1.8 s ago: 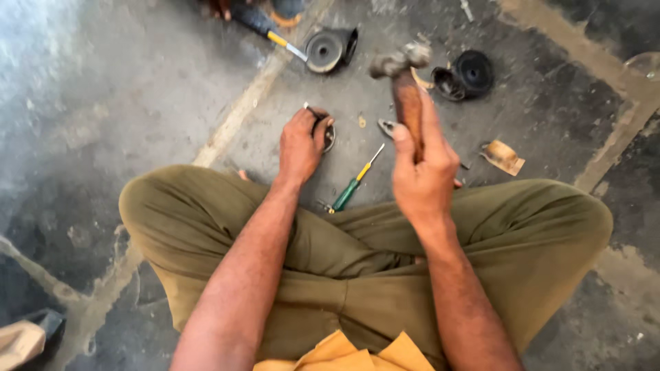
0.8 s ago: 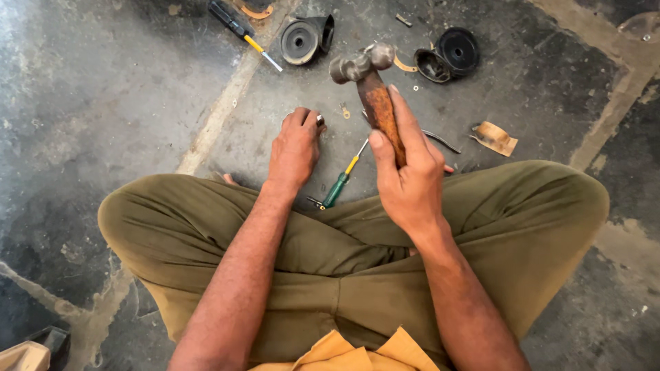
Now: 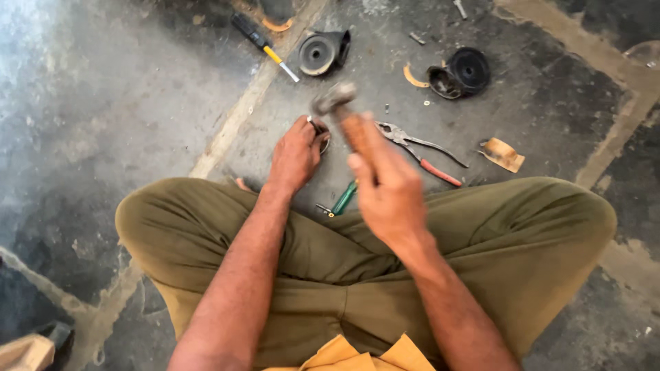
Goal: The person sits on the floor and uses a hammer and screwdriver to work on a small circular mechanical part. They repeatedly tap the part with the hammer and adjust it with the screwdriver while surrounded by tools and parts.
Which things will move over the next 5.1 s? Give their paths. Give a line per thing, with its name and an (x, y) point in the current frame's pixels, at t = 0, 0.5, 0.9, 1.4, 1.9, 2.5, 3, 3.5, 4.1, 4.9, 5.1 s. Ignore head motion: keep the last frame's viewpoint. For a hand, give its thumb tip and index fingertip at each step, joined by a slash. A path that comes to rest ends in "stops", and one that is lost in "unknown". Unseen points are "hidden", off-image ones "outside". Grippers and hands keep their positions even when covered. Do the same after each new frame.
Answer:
ball-peen hammer with wooden handle: (355, 132) (378, 116) (357, 117) (356, 111) (409, 108) (401, 112) (402, 111) (369, 132) (362, 135) (374, 118) (328, 141)
small round metal disc part: (315, 138) (309, 134) (302, 134) (304, 131) (312, 126) stops
thin flat metal chisel: (315, 125) (305, 119) (297, 119) (299, 121) (315, 128) (314, 125) (322, 126) (321, 123) (323, 121) (313, 115) (317, 117)
left hand: (326, 130)/(324, 127) (320, 135)/(317, 130) (313, 135)/(310, 130) (315, 133)/(314, 130) (324, 132)/(321, 126) (329, 131)/(324, 126) (329, 133)/(325, 126) (328, 135)/(326, 129) (327, 133)/(325, 126) (323, 133)/(322, 128) (321, 130)/(317, 116)
right hand: (352, 153)/(369, 107) (370, 150)/(392, 106) (351, 152)/(368, 106) (352, 146)/(376, 107) (401, 132)/(428, 91) (394, 134)/(421, 94) (396, 133)/(422, 91) (365, 156)/(383, 112) (362, 161)/(376, 118) (363, 148)/(383, 101) (332, 156)/(332, 112)

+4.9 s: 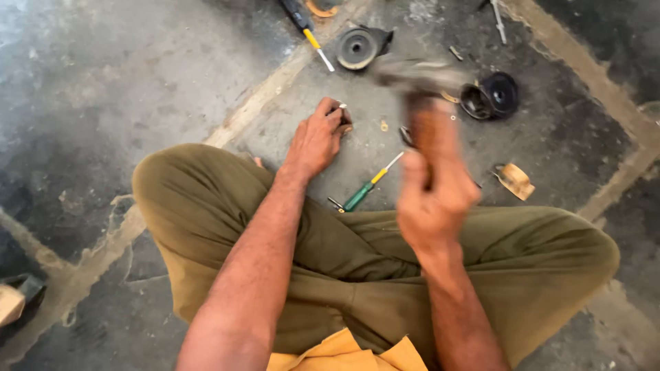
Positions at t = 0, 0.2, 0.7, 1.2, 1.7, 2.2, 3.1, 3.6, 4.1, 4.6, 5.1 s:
ball-peen hammer with wooden handle: (425, 124) (368, 135) (452, 118) (451, 123) (449, 123) (449, 123) (430, 140) (383, 135) (391, 132) (435, 115) (419, 124)
small round metal disc part: (334, 117) (338, 119) (337, 113) (342, 112) (342, 116) (340, 117) (344, 113) (345, 117) stops
thin flat metal chisel: (341, 108) (345, 111) (355, 116) (347, 122) (345, 118) (348, 117) (348, 107) (346, 110) (344, 114) (340, 113) (347, 100)
right hand: (405, 150)/(440, 109) (367, 151)/(380, 108) (438, 137)/(472, 103) (439, 142)/(470, 107) (438, 143)/(469, 108) (437, 143)/(469, 108) (406, 156)/(440, 118) (384, 143)/(399, 105) (380, 153)/(403, 111) (424, 133)/(454, 96) (408, 133)/(426, 106)

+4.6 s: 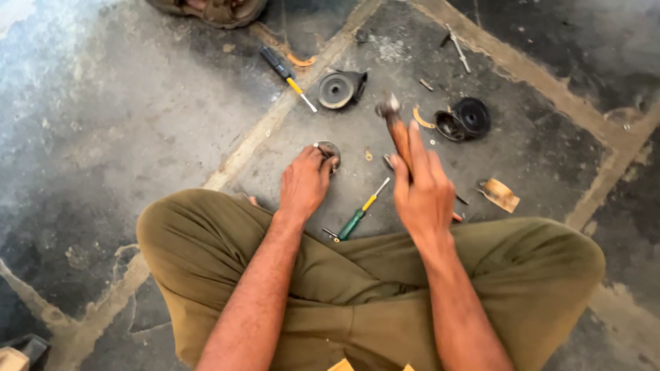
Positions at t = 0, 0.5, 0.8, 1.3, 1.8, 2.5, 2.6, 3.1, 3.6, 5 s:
ball-peen hammer with wooden handle: (401, 142) (394, 152) (388, 163) stops
small round metal disc part: (325, 157) (326, 158) (326, 158) (331, 159) (325, 144) (306, 143) (306, 145) (317, 145) (344, 158) (353, 178)
thin flat metal chisel: (321, 150) (325, 138) (371, 170) (382, 160) (396, 151) (414, 135) (378, 158) (390, 150) (433, 139) (376, 167)
left hand: (332, 159)/(329, 157) (325, 156)/(318, 151) (350, 179)/(352, 172) (343, 176)/(329, 135) (324, 130)/(323, 128) (273, 122)/(317, 124) (276, 120)/(315, 124) (313, 125)/(318, 123) (358, 173)/(345, 118) (353, 186)/(368, 131)
right hand: (396, 159)/(415, 125) (385, 161)/(398, 135) (365, 177)/(377, 152) (386, 161)/(385, 155) (403, 161)/(401, 144) (425, 167)/(424, 151) (391, 181)/(394, 158) (398, 172)/(392, 153) (430, 166)/(435, 149) (382, 170)/(381, 165)

